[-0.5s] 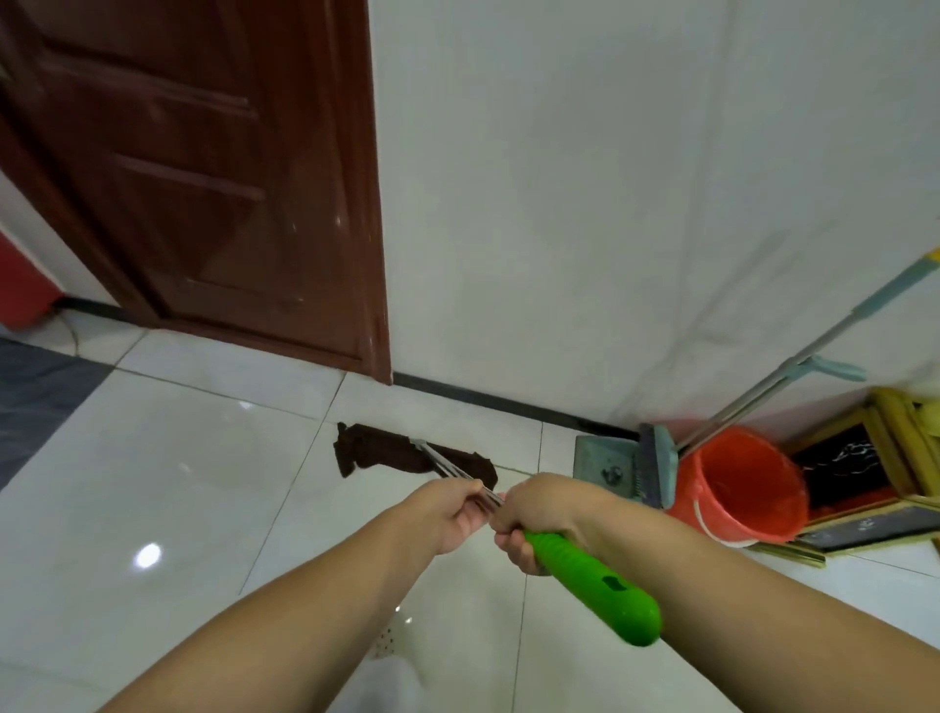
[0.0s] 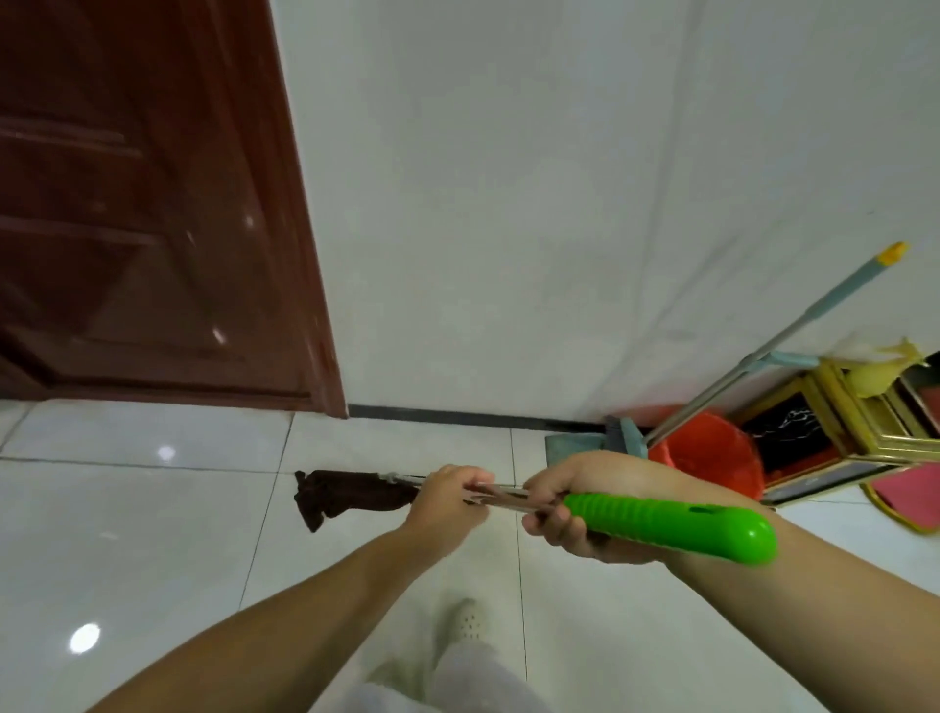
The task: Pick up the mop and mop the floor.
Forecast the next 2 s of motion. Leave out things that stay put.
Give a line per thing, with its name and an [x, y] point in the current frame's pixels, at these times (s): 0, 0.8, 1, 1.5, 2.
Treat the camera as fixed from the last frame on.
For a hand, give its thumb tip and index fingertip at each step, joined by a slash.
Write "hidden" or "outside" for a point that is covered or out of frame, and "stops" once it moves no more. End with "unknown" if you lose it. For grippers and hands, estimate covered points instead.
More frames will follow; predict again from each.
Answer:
mop with green grip and dark head: [467, 492] [435, 296] [425, 260] [404, 199] [393, 215]
left hand: [481, 507]/[497, 487] [439, 307]/[445, 306] [428, 284]/[434, 286] [412, 231]/[411, 243] [398, 232]/[398, 246]
right hand: [526, 510]/[527, 526] [434, 270]/[434, 272] [423, 237]/[421, 242] [399, 165]/[405, 181] [388, 183]/[391, 202]

